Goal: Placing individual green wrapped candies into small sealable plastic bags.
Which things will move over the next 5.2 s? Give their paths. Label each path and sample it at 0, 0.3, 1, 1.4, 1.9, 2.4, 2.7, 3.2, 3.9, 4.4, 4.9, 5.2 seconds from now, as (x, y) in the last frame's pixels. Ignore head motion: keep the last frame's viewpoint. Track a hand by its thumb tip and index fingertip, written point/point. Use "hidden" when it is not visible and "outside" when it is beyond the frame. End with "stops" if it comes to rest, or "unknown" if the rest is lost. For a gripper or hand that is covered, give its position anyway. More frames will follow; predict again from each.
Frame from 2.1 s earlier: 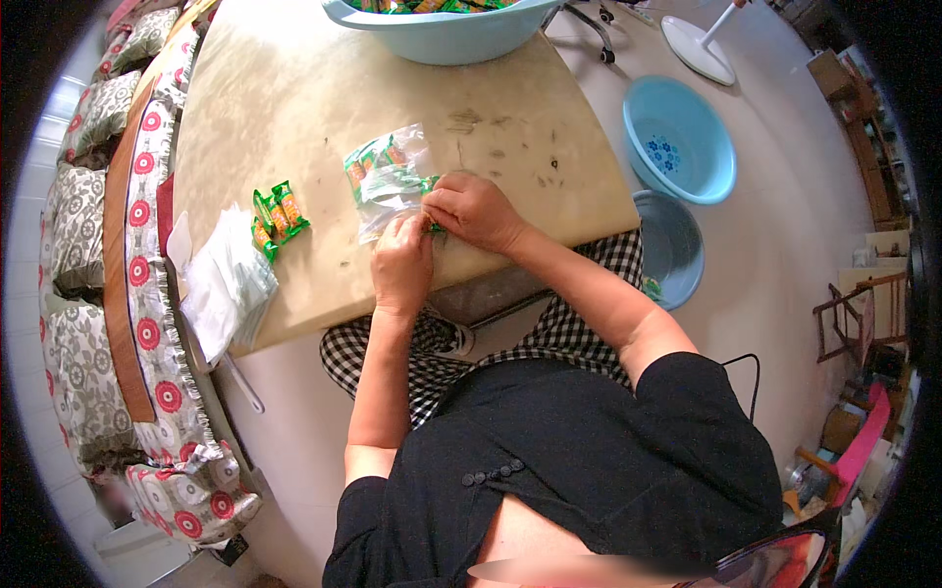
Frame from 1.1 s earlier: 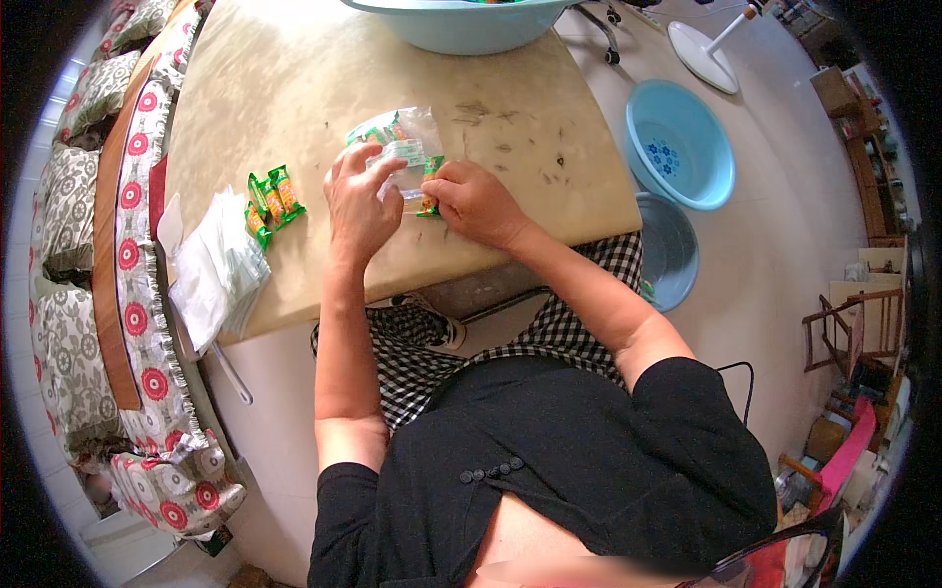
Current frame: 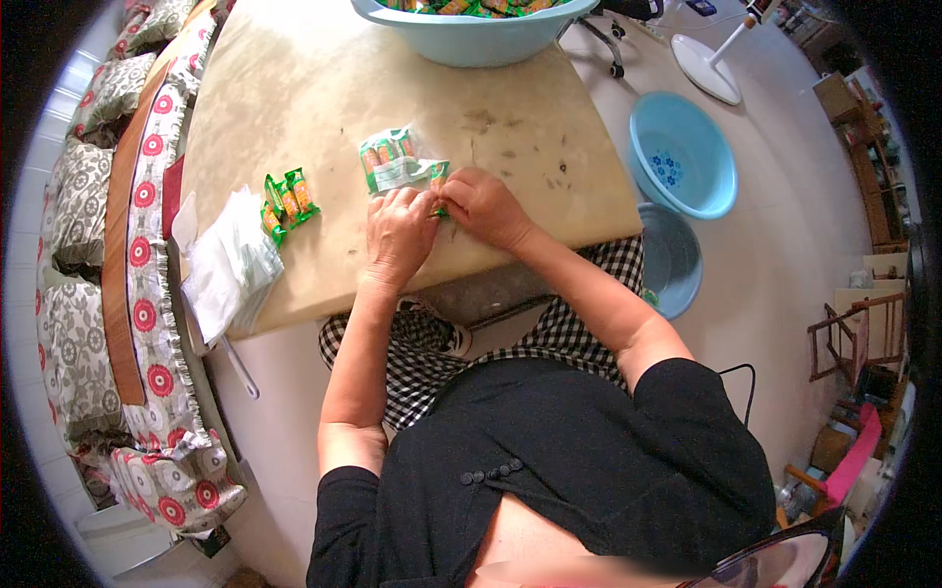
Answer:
green wrapped candy: (302, 194) (302, 194) (302, 194) (302, 194) (302, 194) (302, 189) (312, 192) (388, 258) (386, 219) (384, 208) (380, 189) hidden
left hand: (436, 220)/(437, 195) (441, 202)/(441, 186) (441, 174)/(439, 171) (431, 177)/(431, 173) (388, 214)/(387, 207) (320, 196)/(298, 198) (318, 205)/(304, 209) (386, 278)/(378, 271) (395, 216)/(382, 217) (397, 213)/(372, 204) (394, 213)/(381, 197) (375, 191)/(372, 179)
right hand: (447, 202)/(441, 191) (451, 204)/(447, 196) (459, 205)/(457, 198) (459, 207)/(452, 196) (452, 202)/(452, 196) (435, 219)/(438, 213) (430, 219)/(436, 215) (432, 209)/(439, 203) (427, 217)/(437, 210) stops

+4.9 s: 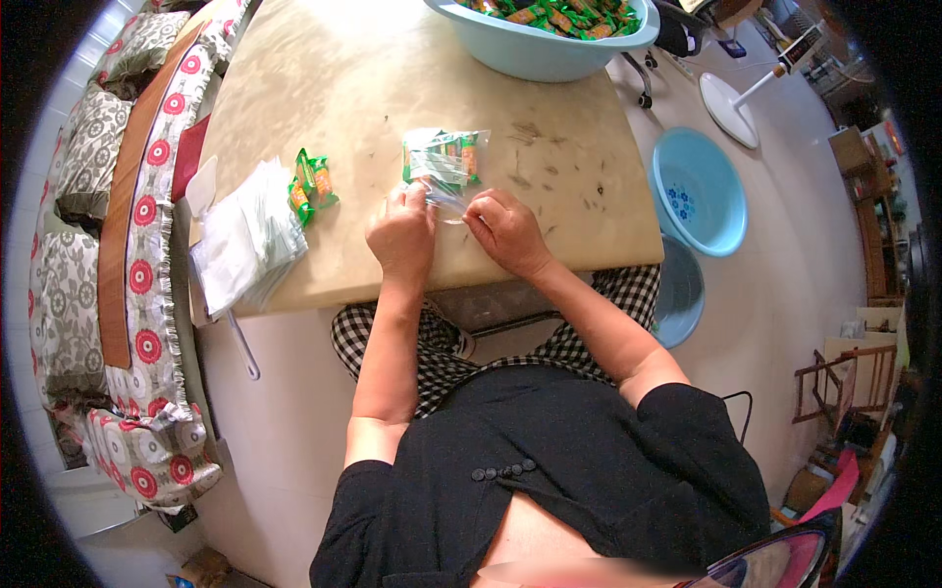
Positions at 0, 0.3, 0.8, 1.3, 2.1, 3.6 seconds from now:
green wrapped candy: (322, 181) (322, 181) (322, 181) (322, 181) (322, 181) (423, 206)
left hand: (428, 209)/(418, 191) (413, 183)/(413, 171) (426, 179)/(426, 176) (421, 194)/(418, 178) (426, 190)/(424, 199) (427, 208)/(418, 200)
right hand: (468, 216)/(478, 213) (467, 217)/(477, 214) (471, 215)/(479, 212) (467, 213)/(472, 179) (439, 174)/(437, 163) (439, 197)/(452, 192)

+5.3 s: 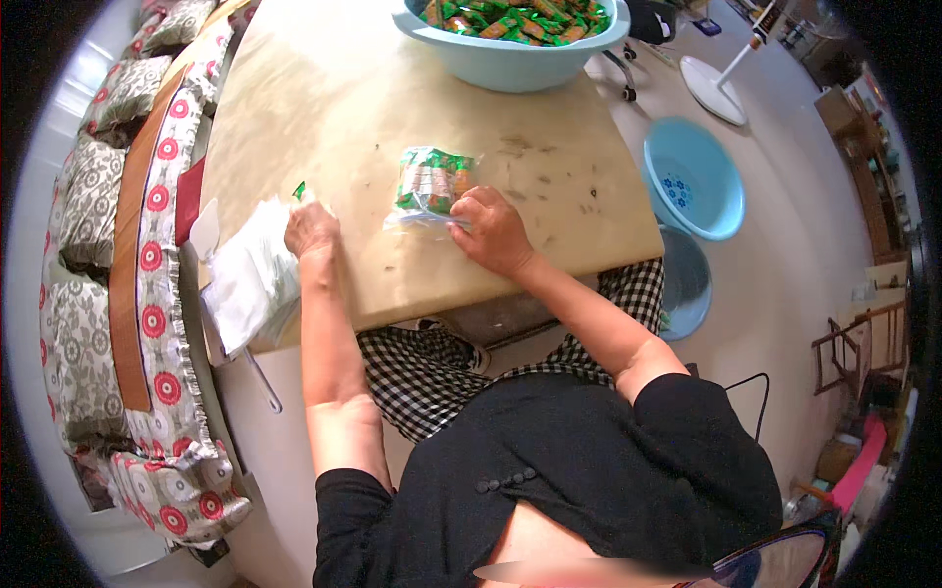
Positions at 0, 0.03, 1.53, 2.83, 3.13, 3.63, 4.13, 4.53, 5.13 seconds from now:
green wrapped candy: (302, 198) (303, 196) (452, 211) hidden hidden hidden hidden hidden hidden
green wrapped candy: (303, 235) (303, 235) (303, 235) (304, 228) (397, 244) (442, 212) (446, 206) (450, 206) (455, 200)
left hand: (326, 204)/(313, 202) (326, 206)/(313, 202) (454, 228)/(444, 208) (322, 236)/(302, 229) (390, 262)/(381, 244) (444, 229)/(442, 214) (430, 236)/(430, 221) (441, 234)/(444, 222) (442, 232)/(448, 221)
right hand: (456, 219)/(460, 213) (457, 220)/(461, 214) (462, 209)/(463, 202) (468, 210)/(469, 204) (469, 207)/(472, 199) (465, 211)/(470, 203) (466, 210)/(469, 188) (474, 203)/(476, 192) (472, 206)/(470, 184)

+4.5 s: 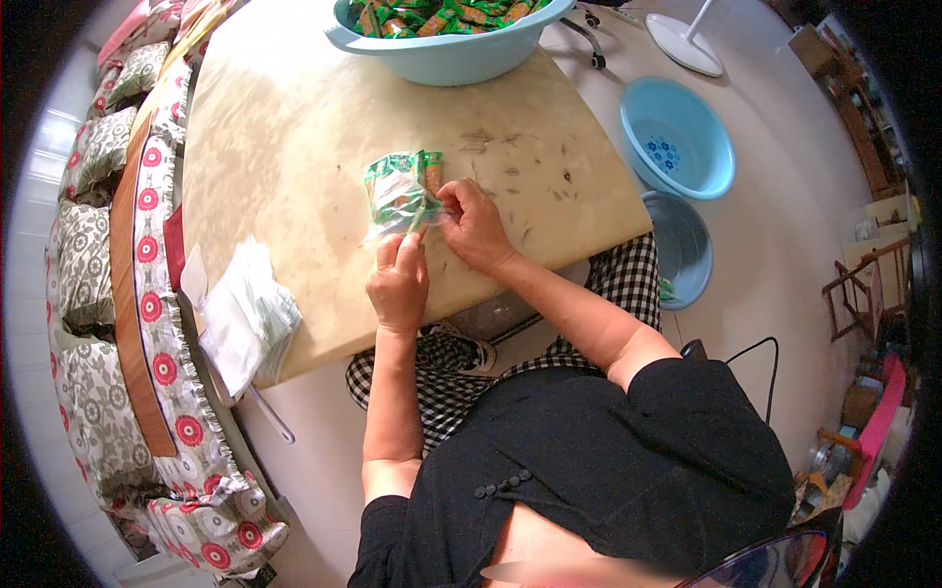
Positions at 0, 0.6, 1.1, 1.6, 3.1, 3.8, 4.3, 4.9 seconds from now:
clear zip bag of candies: (402, 196) (402, 193) (402, 194) (405, 189) (404, 186) (420, 191) (419, 208) (407, 208)
left hand: (415, 247)/(415, 235) (416, 245)/(419, 233) (420, 237)/(423, 223) (431, 229)/(424, 211) (426, 222)/(427, 209) (398, 179)/(387, 168) (389, 183)/(376, 173) (384, 197)/(383, 174)
right hand: (444, 209)/(443, 198) (442, 212)/(435, 191) (439, 218)/(429, 190) (440, 214)/(444, 203) (455, 221)/(454, 212) (431, 193)/(433, 156) (420, 185)/(420, 159) (411, 194)/(410, 170)

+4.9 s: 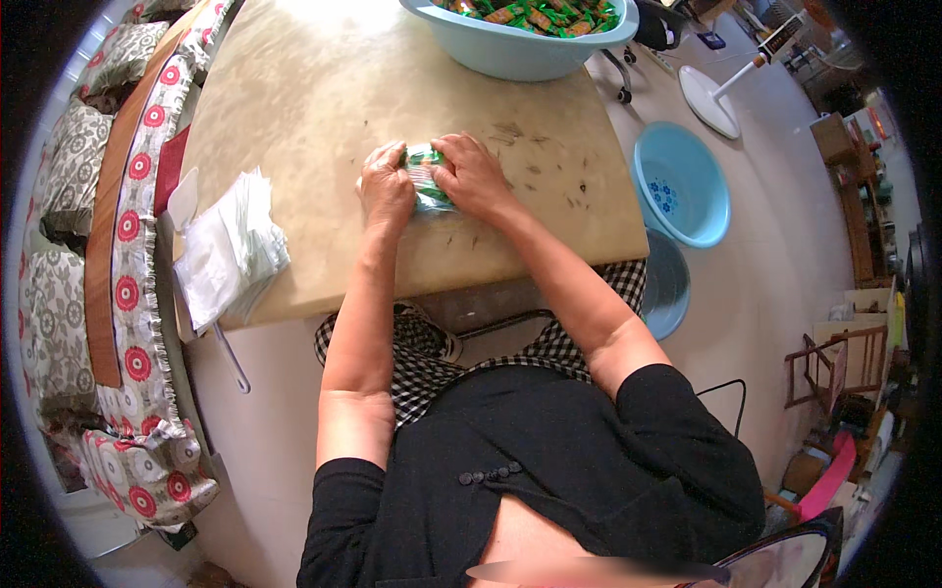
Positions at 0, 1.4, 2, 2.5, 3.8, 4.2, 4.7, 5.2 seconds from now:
clear zip bag of candies: (422, 179) (430, 182) (456, 201) (464, 220) (439, 211) (443, 218) (449, 235) (445, 228)
left hand: (403, 163)/(406, 141) (423, 247)/(412, 228) (388, 171)/(384, 168) (412, 208)/(408, 204) (402, 186)/(396, 184) (422, 201)/(413, 190) (422, 208)/(411, 207) (406, 198)/(404, 193)
right hand: (432, 166)/(436, 144) (476, 226)/(483, 222) (492, 134)/(496, 131) (503, 184)/(506, 184) (450, 193)/(455, 179) (442, 190)/(452, 183) (471, 192)/(476, 186) (456, 202)/(462, 196)

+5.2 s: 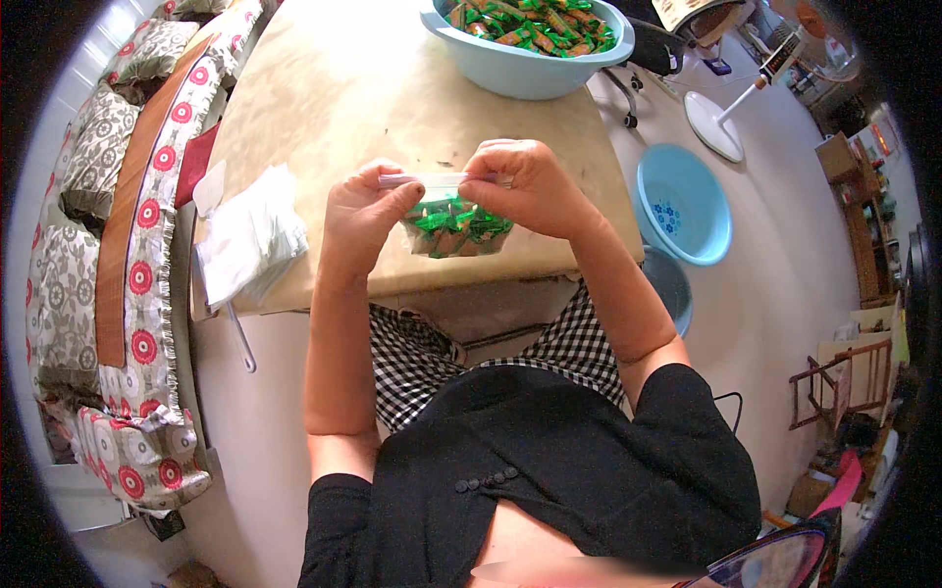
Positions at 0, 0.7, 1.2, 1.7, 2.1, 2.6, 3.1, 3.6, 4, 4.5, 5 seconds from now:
clear zip bag of candies: (453, 216) (422, 204) (432, 214) (429, 217) (431, 224) (450, 236) (470, 244) (467, 242) (454, 247) stops
left hand: (420, 187)/(418, 185) (358, 176)/(367, 175) (360, 188)/(368, 184) (358, 190)/(369, 189) (364, 193)/(374, 192) (399, 195)/(394, 185) (443, 208)/(439, 200) (443, 210)/(440, 208) (444, 234)/(448, 223) (438, 227)/(438, 219) (439, 220)/(440, 211)
right hand: (463, 193)/(469, 189) (474, 181)/(478, 157) (476, 171)/(479, 156) (473, 177)/(475, 163) (480, 182)/(486, 177) (460, 202)/(464, 196) (459, 215)/(464, 212) (457, 213)/(462, 200) (452, 210)/(450, 229) (455, 209)/(455, 228) (467, 240)/(471, 247)

